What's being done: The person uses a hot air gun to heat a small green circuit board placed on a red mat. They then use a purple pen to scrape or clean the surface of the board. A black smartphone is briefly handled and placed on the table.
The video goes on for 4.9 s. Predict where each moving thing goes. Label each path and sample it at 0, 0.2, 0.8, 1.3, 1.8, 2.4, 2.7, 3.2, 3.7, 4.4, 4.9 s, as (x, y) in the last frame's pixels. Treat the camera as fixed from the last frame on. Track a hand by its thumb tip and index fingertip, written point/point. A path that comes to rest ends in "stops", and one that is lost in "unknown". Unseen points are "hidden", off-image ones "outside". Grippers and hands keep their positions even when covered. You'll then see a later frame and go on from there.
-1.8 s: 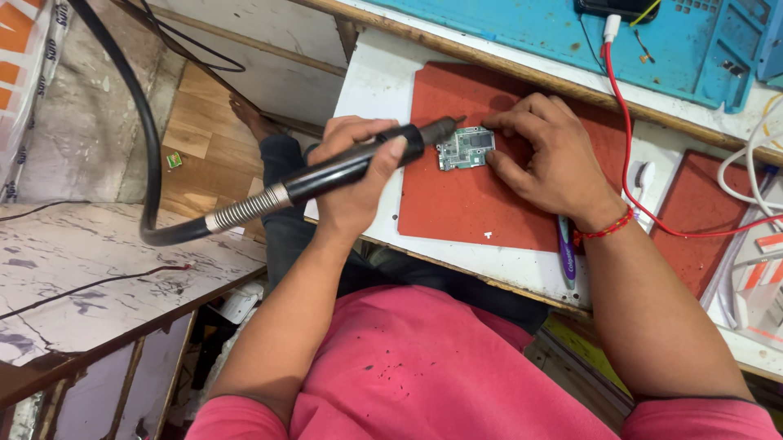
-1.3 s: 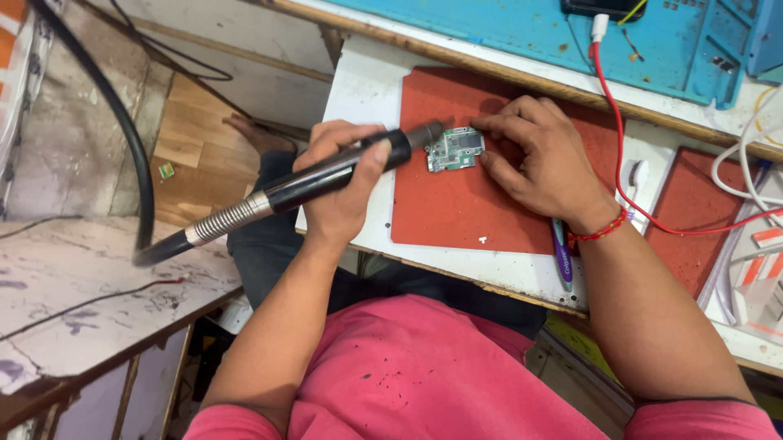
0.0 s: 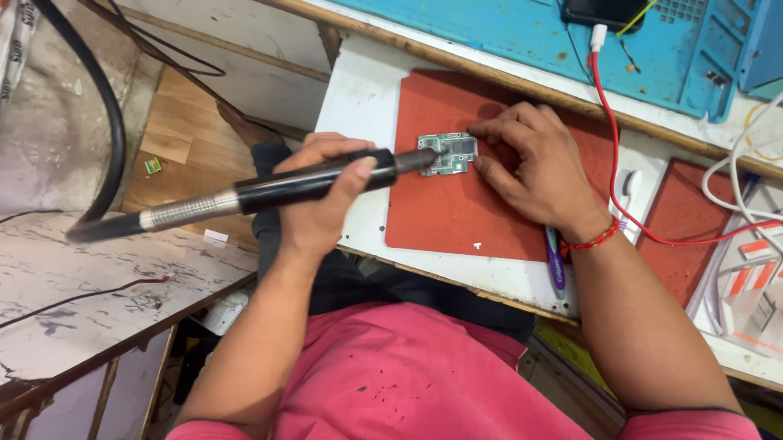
black hot air gun: (313, 183) (325, 187) (336, 200) (332, 194) (327, 185) (330, 195) (322, 188) (332, 189) (329, 189) (337, 192) (337, 196)
small green circuit board: (447, 153) (450, 152) (445, 153) (447, 151) (443, 155) (449, 143) (452, 138) (460, 146) (458, 162) (449, 159) (448, 148)
left hand: (370, 163)/(365, 149) (378, 168)/(370, 150) (396, 192)/(386, 163) (393, 178)/(381, 156) (377, 167)/(363, 146) (389, 183)/(377, 156) (381, 171)/(368, 148) (385, 168)/(370, 150) (384, 167)/(371, 146) (398, 180)/(382, 150) (401, 189)/(386, 162)
right hand: (481, 162)/(474, 130) (481, 158)/(476, 129) (476, 168)/(470, 134) (479, 160)/(472, 128) (473, 163)/(469, 132) (481, 154)/(472, 121) (472, 172)/(470, 120) (481, 171)/(475, 127) (487, 183)/(469, 142) (485, 170)/(474, 141) (476, 162)/(473, 128)

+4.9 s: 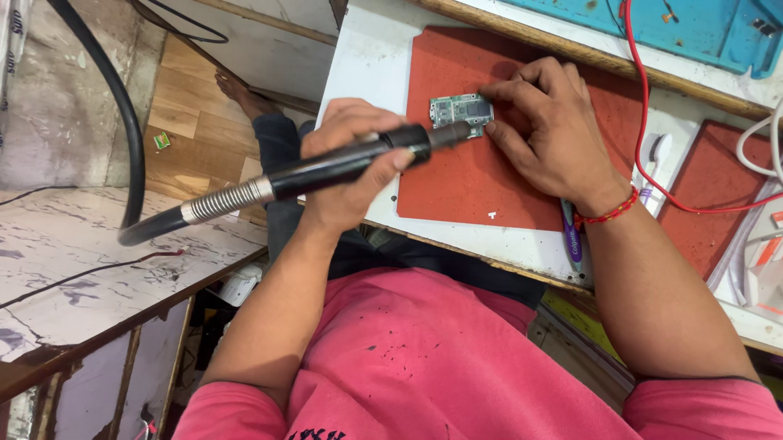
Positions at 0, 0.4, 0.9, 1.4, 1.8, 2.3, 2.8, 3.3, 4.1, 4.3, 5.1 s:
black hot air gun: (346, 165) (339, 152) (346, 158) (341, 164) (339, 164) (340, 168) (337, 168) (338, 161) (342, 166) (337, 160) (327, 148)
small green circuit board: (461, 115) (461, 120) (460, 120) (467, 111) (475, 112) (474, 113) (474, 110) (473, 110) (477, 111) (479, 113) (474, 107)
left hand: (413, 157)/(398, 128) (397, 132)/(380, 108) (411, 148)/(396, 122) (405, 157)/(394, 131) (398, 148)/(385, 123) (404, 161)/(391, 132) (399, 155)/(386, 129) (394, 139)/(376, 118) (402, 150)/(395, 129) (393, 146)/(384, 126) (379, 122)/(365, 110)
right hand: (491, 130)/(488, 92) (494, 129)/(487, 94) (492, 132)/(486, 96) (478, 140)/(476, 90) (483, 140)/(485, 96) (489, 140)/(485, 92) (500, 134)/(485, 89) (498, 133)/(489, 88) (502, 137)/(498, 92) (502, 137)/(499, 90) (508, 122)/(499, 87)

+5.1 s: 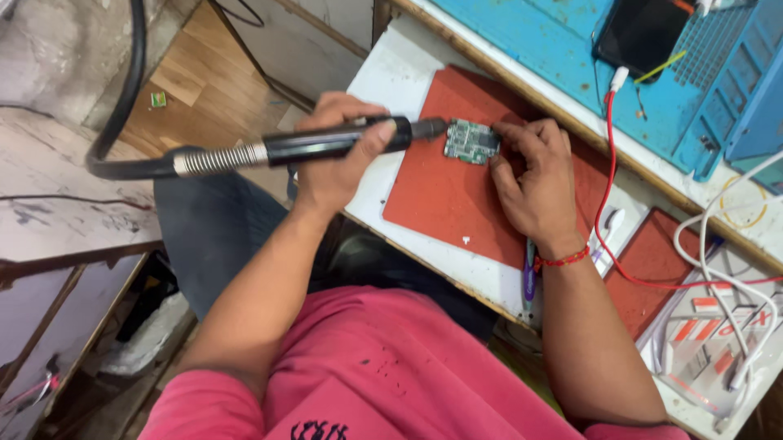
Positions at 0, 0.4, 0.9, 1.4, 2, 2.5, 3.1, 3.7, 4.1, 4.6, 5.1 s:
black hot air gun: (336, 142) (335, 153) (337, 156) (339, 154) (342, 159) (345, 165) (330, 158) (332, 181) (331, 185) (340, 185) (333, 177)
small green circuit board: (472, 142) (470, 141) (465, 143) (460, 148) (466, 139) (466, 139) (469, 147) (466, 151) (461, 150) (462, 144) (456, 144)
left hand: (389, 131)/(379, 118) (388, 147)/(385, 132) (393, 154)/(389, 134) (394, 145)/(380, 123) (399, 160)/(390, 131) (403, 172)/(399, 144) (383, 149)/(373, 130) (389, 177)/(376, 153) (389, 187)/(380, 156) (394, 185)/(380, 154) (389, 170)/(369, 142)
right hand: (498, 161)/(498, 130) (496, 160)/(498, 129) (489, 161)/(491, 130) (481, 163)/(486, 131) (484, 159)/(497, 131) (472, 176)/(479, 126) (477, 172)/(489, 126) (480, 176)/(485, 134) (475, 178)/(483, 137) (476, 172)/(488, 132) (481, 165)/(486, 132)

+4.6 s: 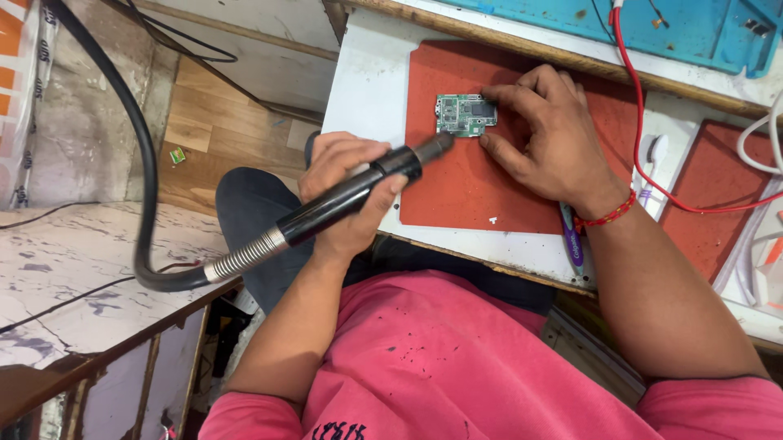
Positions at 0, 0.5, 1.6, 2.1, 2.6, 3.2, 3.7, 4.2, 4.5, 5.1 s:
black hot air gun: (350, 196) (341, 190) (364, 196) (363, 197) (354, 187) (350, 193) (330, 181) (333, 173) (328, 163) (339, 183)
small green circuit board: (465, 115) (458, 117) (449, 130) (450, 130) (453, 124) (463, 113) (466, 120) (466, 126) (466, 119) (468, 119)
left hand: (404, 180)/(382, 152) (395, 167)/(367, 144) (422, 183)/(393, 150) (422, 185)/(393, 150) (414, 171)/(382, 141) (408, 181)/(386, 150) (385, 162)/(370, 146) (392, 160)/(379, 136) (377, 139)/(363, 124) (396, 168)/(382, 146)
right hand: (487, 140)/(489, 95) (491, 131)/(487, 95) (482, 144)/(479, 110) (481, 144)/(480, 112) (485, 141)/(482, 107) (482, 146)/(485, 88) (491, 146)/(477, 98) (493, 149)/(481, 105) (489, 142)/(488, 95) (493, 141)/(488, 96)

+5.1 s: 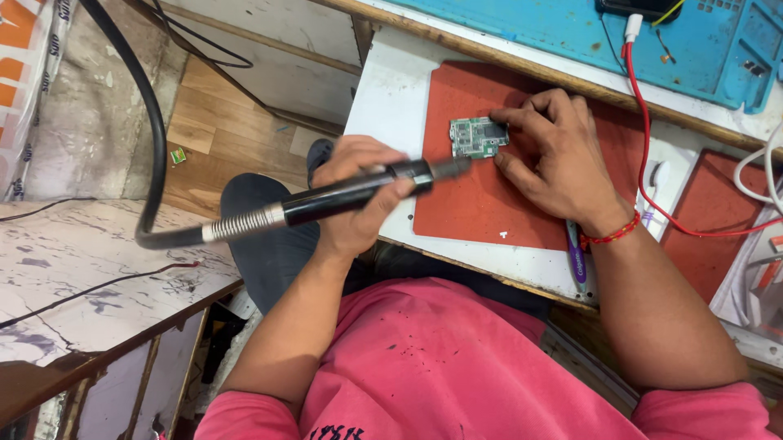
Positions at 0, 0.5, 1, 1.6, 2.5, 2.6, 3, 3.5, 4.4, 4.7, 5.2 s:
black hot air gun: (356, 194) (350, 188) (344, 184) (357, 193) (343, 178) (353, 189) (353, 186) (346, 183) (350, 178) (361, 187) (368, 182)
small green circuit board: (478, 137) (476, 137) (477, 138) (471, 139) (471, 139) (471, 137) (473, 134) (470, 136) (464, 149) stops
left hand: (412, 182)/(398, 160) (402, 171)/(387, 151) (395, 161)/(379, 146) (416, 190)/(402, 161) (394, 161)/(380, 142) (410, 177)/(394, 153) (407, 174)/(392, 151) (396, 172)/(383, 149) (406, 165)/(390, 143) (422, 181)/(408, 154) (425, 172)/(403, 149)

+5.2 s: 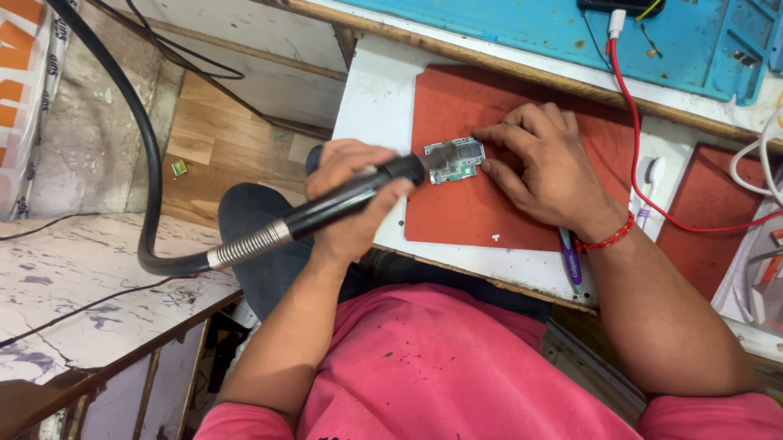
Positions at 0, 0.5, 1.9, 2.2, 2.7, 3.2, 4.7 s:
small green circuit board: (454, 160) (453, 160) (475, 142) (475, 138) (473, 138) (472, 150) (471, 146)
left hand: (411, 184)/(388, 162) (408, 179)/(387, 154) (410, 197)/(393, 168) (407, 197)/(389, 167) (411, 204)/(393, 172) (403, 184)/(383, 161) (404, 187)/(386, 165)
right hand: (486, 165)/(478, 136) (484, 166)/(479, 136) (484, 170)/(485, 116) (489, 165)/(488, 115) (510, 154)/(492, 121) (502, 162)/(488, 130) (497, 155)/(497, 123)

